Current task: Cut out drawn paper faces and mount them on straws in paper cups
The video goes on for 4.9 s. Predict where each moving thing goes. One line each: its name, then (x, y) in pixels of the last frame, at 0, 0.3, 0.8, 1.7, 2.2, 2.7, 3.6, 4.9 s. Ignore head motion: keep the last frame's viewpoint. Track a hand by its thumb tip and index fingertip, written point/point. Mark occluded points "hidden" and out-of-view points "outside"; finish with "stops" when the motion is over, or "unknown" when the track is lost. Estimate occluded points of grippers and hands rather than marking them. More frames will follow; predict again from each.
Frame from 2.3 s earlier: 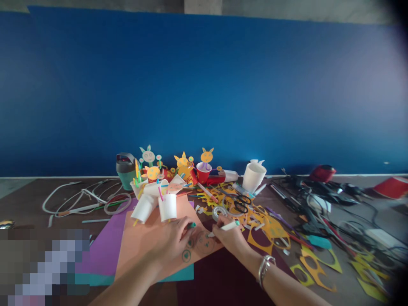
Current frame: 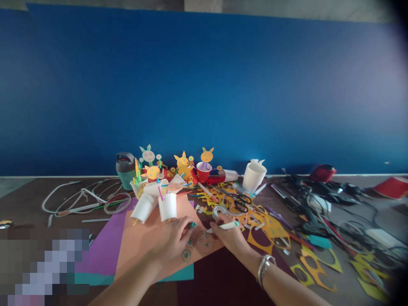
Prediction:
right hand: (212, 223)/(218, 230) (215, 223)/(221, 229) (214, 222)/(221, 229) (208, 228)/(213, 232) (209, 229)/(213, 233) (208, 227)/(213, 233) (206, 229)/(212, 234) (213, 220)/(219, 225)

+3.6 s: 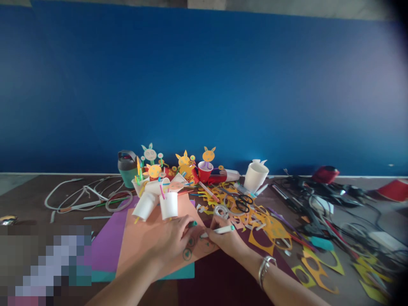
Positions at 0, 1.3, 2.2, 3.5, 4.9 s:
white marker with teal end: (221, 230) (228, 225) (228, 224) (205, 187) hidden
teal marker cap: (194, 224) (194, 225) (203, 223) hidden hidden
left hand: (196, 228)/(194, 230) (194, 230)/(195, 231) (199, 233)/(198, 221) (191, 220)/(196, 202) (209, 237)/(212, 233)
right hand: (207, 228)/(213, 234) (214, 219)/(220, 224) (210, 219)/(213, 223) (204, 203)/(202, 203) (224, 231)/(231, 237)

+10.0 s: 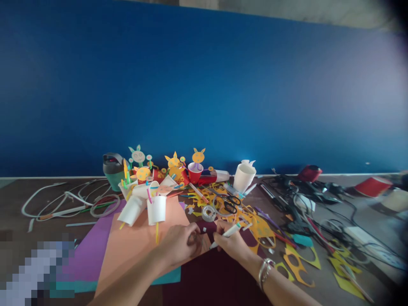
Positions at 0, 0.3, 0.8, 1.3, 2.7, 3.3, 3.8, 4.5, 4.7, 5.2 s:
left hand: (197, 241)/(201, 235) (197, 241)/(200, 235) (197, 241)/(200, 235) (196, 242)/(200, 235) (198, 242)/(201, 236) (197, 242)/(200, 236) (197, 242)/(200, 235) (195, 242)/(200, 235) (195, 242)/(200, 235) (199, 240)/(202, 220)
right hand: (216, 236)/(221, 240) (215, 237)/(219, 241) (216, 235)/(220, 240) (217, 236)/(221, 240) (212, 226)/(216, 233) (215, 229)/(219, 234) (219, 233)/(221, 236) (219, 237)/(222, 239) (218, 236)/(221, 239) (215, 223)/(221, 230)

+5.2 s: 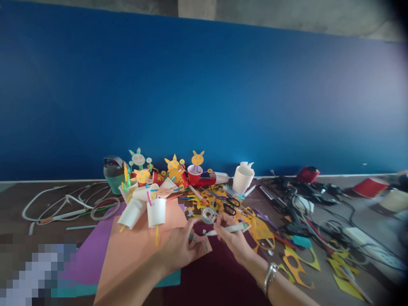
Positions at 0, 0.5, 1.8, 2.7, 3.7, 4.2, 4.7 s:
left hand: (199, 242)/(201, 222) (198, 241)/(200, 232) (198, 243)/(200, 239) stops
right hand: (215, 225)/(220, 232) (209, 227)/(213, 234) (209, 233)/(217, 239) (217, 233)/(222, 238) (213, 231)/(219, 237) (214, 233)/(216, 238) (215, 237)/(220, 240)

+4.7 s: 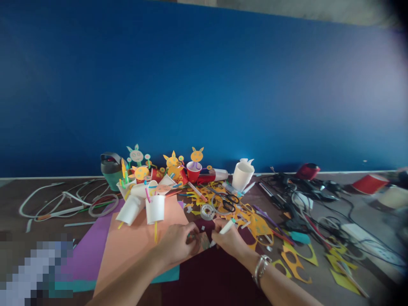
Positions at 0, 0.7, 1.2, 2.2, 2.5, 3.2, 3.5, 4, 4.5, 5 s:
white marker with light green end: (224, 230) (222, 232) (221, 231) (228, 227) (225, 230) (224, 229) (224, 228) (227, 225) (213, 245) (209, 226)
left hand: (197, 238)/(199, 235) (197, 239)/(199, 235) (196, 239)/(199, 236) (197, 239)/(199, 236) (197, 239)/(199, 235) (197, 239)/(199, 235) (197, 239)/(199, 235) (198, 238)/(200, 224) (196, 247)/(202, 218) (197, 241)/(200, 215)
right hand: (214, 233)/(219, 237) (209, 235)/(216, 239) (208, 230)/(215, 236) (215, 229)/(219, 233) (214, 232)/(219, 236) (212, 228)/(216, 234) (212, 227)/(216, 234) (214, 221)/(219, 229) (195, 242)/(200, 243) (191, 230)/(198, 234)

